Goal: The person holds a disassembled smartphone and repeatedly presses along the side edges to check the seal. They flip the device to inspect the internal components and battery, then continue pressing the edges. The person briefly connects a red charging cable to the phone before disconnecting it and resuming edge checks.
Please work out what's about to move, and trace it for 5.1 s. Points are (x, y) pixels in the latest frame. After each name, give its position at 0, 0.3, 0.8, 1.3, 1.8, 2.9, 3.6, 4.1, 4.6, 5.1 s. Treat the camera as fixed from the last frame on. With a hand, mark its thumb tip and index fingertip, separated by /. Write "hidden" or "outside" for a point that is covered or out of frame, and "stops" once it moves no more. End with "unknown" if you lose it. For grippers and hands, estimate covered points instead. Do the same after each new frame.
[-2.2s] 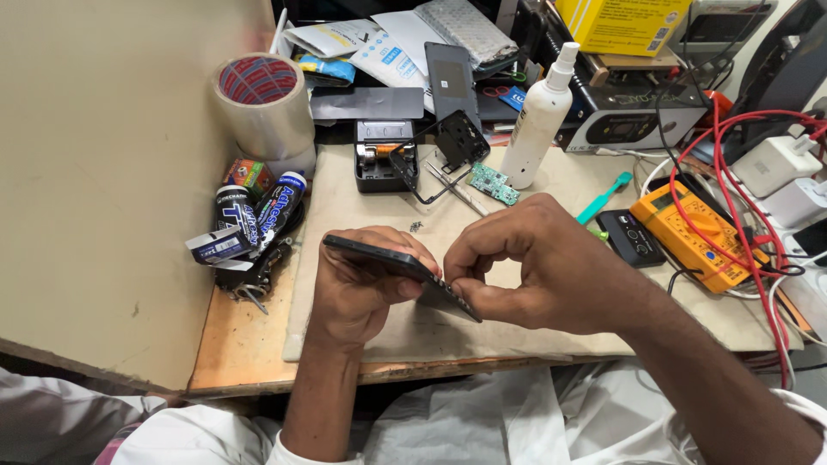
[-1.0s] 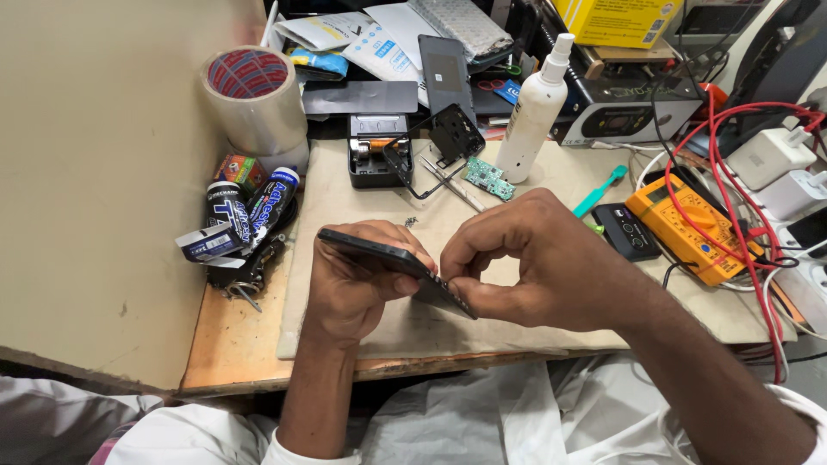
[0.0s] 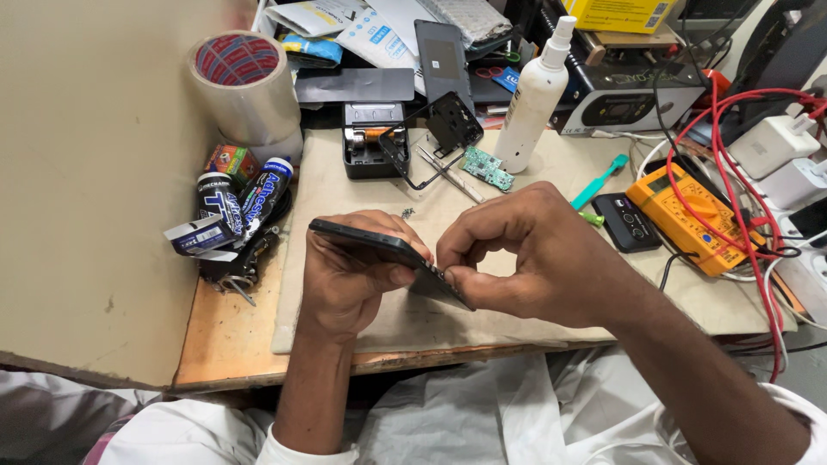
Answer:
disassembled black smartphone: (393, 257) (392, 256) (393, 256) (394, 252) (403, 251) (413, 249) stops
left hand: (411, 284)/(398, 248) (410, 285)/(397, 249) (410, 282)/(396, 249) (414, 281)/(401, 250) (420, 272)/(409, 245) (428, 262)/(419, 240) stops
right hand: (454, 282)/(449, 274) (457, 281)/(454, 275) (457, 278)/(454, 273) (455, 278)/(455, 272) (460, 271)/(461, 267) (461, 265)/(462, 259) stops

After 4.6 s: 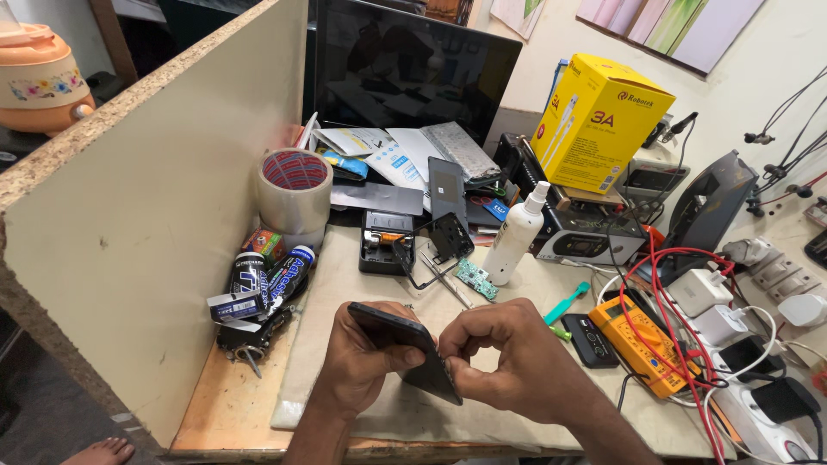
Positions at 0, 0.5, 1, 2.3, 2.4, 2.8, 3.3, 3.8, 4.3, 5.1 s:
disassembled black smartphone: (408, 349) (408, 349) (408, 346) (406, 345) (406, 345) (407, 344) (404, 342) (409, 348) (403, 338) (389, 360)
left hand: (421, 364)/(415, 340) (421, 363)/(415, 339) (421, 361)/(415, 337) (417, 363)/(410, 333) (417, 362)/(410, 332) (419, 360)/(412, 333) (416, 357)/(410, 331) (417, 355)/(412, 328) (407, 331)/(400, 302) (332, 325)/(408, 298)
right hand: (452, 369)/(452, 364) (451, 368)/(452, 362) (453, 365)/(453, 362) (451, 365)/(452, 362) (451, 365)/(451, 362) (451, 361)/(452, 360) (451, 360)/(450, 359) (452, 364)/(453, 363) (427, 383)/(421, 341) outside/(416, 385)

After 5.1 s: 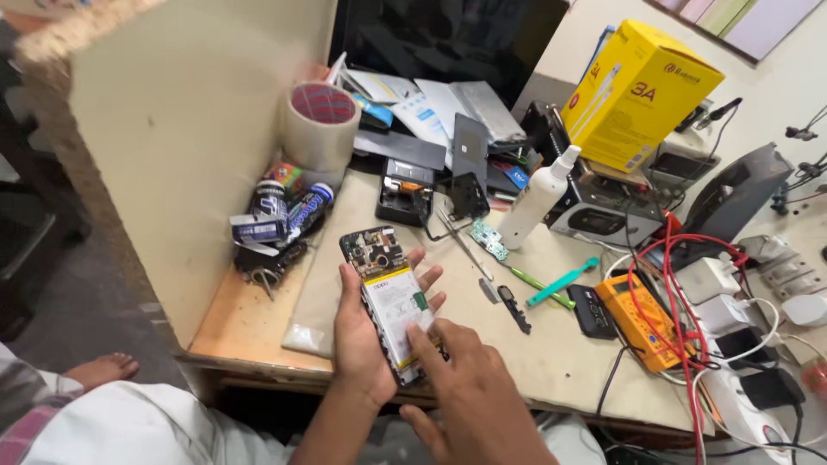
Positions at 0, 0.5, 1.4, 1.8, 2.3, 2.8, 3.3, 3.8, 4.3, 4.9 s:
disassembled black smartphone: (394, 306) (407, 324) (411, 326) (412, 324) (407, 327) (423, 335) (424, 336) (429, 344) (421, 329) (397, 320)
white phone battery with yellow edges: (399, 316) (412, 338) (417, 345) (418, 343) (413, 344) (427, 357) (427, 357) (431, 367) (426, 351) (407, 334)
left hand: (342, 265)/(419, 250) (352, 272)/(448, 266) (353, 289)/(450, 275) (359, 290)/(443, 272) (353, 288)/(440, 278) (378, 294)/(450, 293) (379, 289)/(452, 293) (389, 291)/(457, 301) (370, 289)/(446, 279) (337, 299)/(404, 268)
right hand: (413, 417)/(418, 332) (443, 338)/(439, 322) (445, 337)/(452, 326) (443, 330)/(449, 322) (433, 321)/(439, 316) (445, 312)/(450, 304) (448, 313)/(447, 300) (454, 320)/(462, 309) (454, 345)/(461, 334) (447, 313)/(448, 313)

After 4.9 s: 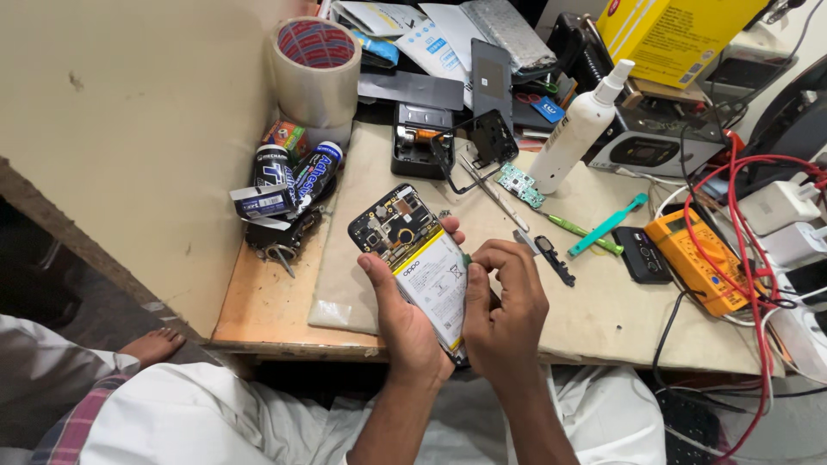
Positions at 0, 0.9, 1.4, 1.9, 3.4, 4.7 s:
disassembled black smartphone: (424, 275) (456, 234) (459, 248) (453, 260) (456, 268) (467, 265)
white phone battery with yellow edges: (435, 289) hidden hidden (457, 251) (462, 249) (510, 241)
left hand: (358, 259)/(426, 219) (490, 280)/(436, 217) (473, 289)/(447, 221) (464, 283)/(447, 225) (460, 289)/(448, 233) (465, 284)/(454, 234)
right hand: (477, 264)/(478, 263) (462, 223)/(461, 215) (463, 217)/(473, 250) (445, 215)/(457, 247) (463, 217)/(473, 245) (534, 211)/(539, 225)

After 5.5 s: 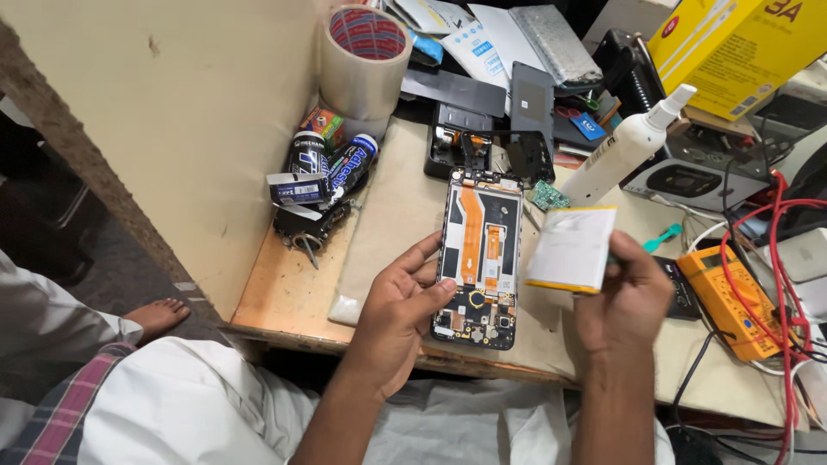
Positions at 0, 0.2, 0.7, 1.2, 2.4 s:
disassembled black smartphone: (479, 260) (479, 261) (488, 269) (503, 265) (503, 287)
white phone battery with yellow edges: (571, 249) (536, 262) (541, 263) hidden hidden
left hand: (454, 284)/(454, 233) (452, 286)/(453, 232) (453, 294)/(463, 243) (420, 217)/(469, 186) (456, 237)/(495, 204)
right hand: (624, 231)/(617, 240) (550, 257)/(547, 276) (528, 288)/(539, 243) (568, 289)/(585, 241) (507, 271)/(507, 250)

